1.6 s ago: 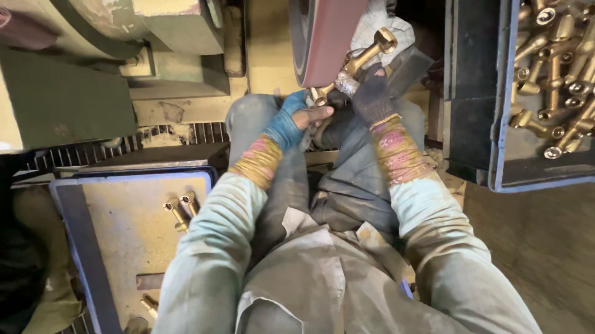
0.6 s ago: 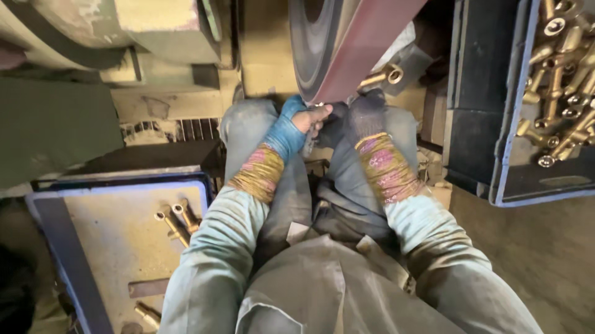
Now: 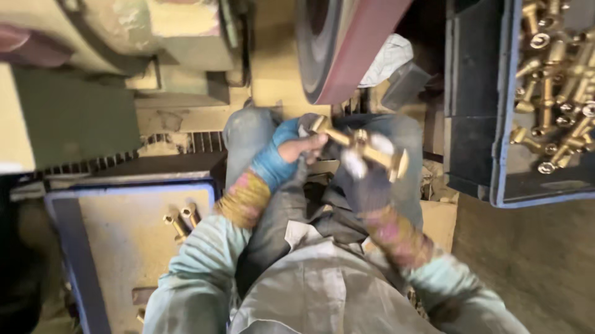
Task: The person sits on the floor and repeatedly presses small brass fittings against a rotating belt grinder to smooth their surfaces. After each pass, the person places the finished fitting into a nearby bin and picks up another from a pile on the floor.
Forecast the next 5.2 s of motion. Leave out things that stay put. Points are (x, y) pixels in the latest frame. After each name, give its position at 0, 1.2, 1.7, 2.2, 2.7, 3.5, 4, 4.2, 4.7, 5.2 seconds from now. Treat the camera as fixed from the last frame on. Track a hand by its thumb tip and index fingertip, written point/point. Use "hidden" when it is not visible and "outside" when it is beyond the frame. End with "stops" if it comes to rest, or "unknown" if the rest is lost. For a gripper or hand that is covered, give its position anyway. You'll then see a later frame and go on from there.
brass fitting with T-shaped ends: (359, 146) hidden (174, 212) stops
brass fitting with T-shaped ends: hidden hidden hidden (448, 154) (326, 160) (321, 147) (328, 134) (328, 133) (323, 140) (319, 142)
left hand: (324, 132)/(326, 130) (190, 170)/(184, 168) (226, 164)/(217, 154) (280, 154)/(279, 141) (320, 150)/(318, 125) (319, 119)/(321, 115) (319, 124)/(325, 114) (323, 112)/(328, 110) (319, 126)/(318, 113) (308, 119)/(310, 124)
right hand: (346, 161)/(354, 154) (482, 106)/(504, 97) (479, 118)/(488, 120) (466, 149)/(439, 136) (327, 160)/(326, 137) (307, 151)/(305, 136) (318, 138)/(315, 126) (316, 142)/(313, 134) (311, 156)/(312, 147) (310, 147)/(312, 144)

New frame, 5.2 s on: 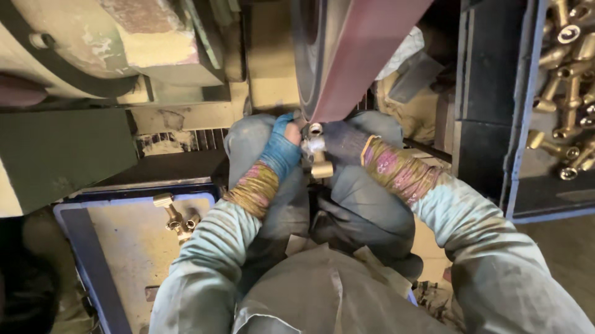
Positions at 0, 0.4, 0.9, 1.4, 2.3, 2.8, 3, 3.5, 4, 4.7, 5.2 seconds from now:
brass fitting with T-shaped ends: (317, 141) (324, 147) (328, 185) (317, 148) (321, 149) (316, 149) (317, 150) (320, 139) (333, 175) (317, 183) (315, 152)
left hand: (306, 116)/(309, 121) (319, 124)/(320, 120) (335, 188)/(311, 171) (310, 125)/(306, 108) (310, 119)/(316, 116) (313, 123)/(311, 106) (314, 120)/(315, 111) (308, 119)/(311, 117) (270, 169)/(277, 154) (309, 172)/(308, 144) (309, 123)/(311, 119)
right hand: (307, 149)/(309, 145) (317, 149)/(313, 135) (325, 199)/(320, 162) (302, 158)/(300, 131) (308, 155)/(306, 136) (300, 157)/(299, 140) (303, 151)/(301, 139) (308, 136)/(306, 131) (339, 177)/(338, 160) (308, 202)/(305, 162) (303, 169)/(299, 139)

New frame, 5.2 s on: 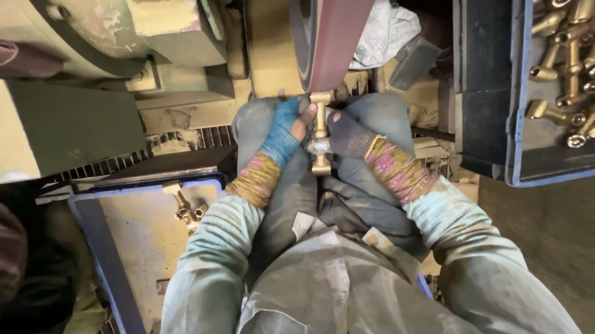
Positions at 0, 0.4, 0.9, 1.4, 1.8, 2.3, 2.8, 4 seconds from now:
brass fitting with T-shaped ends: (321, 133) (327, 120) (322, 128) (325, 114) (325, 116) (323, 122) (326, 122) (323, 118)
left hand: (314, 105)/(315, 103) (321, 103)/(321, 92) (317, 97)/(320, 99) (313, 101)/(321, 100) (317, 104)/(316, 93) (313, 99)/(317, 101) (318, 104)/(315, 91) (307, 98)/(315, 101)
right hand: (310, 147)/(305, 120) (316, 133)/(315, 106) (314, 129)/(313, 106) (317, 124)/(316, 104) (312, 130)/(313, 106) (313, 119)/(310, 103) (317, 126)/(317, 103) (313, 116)/(308, 114)

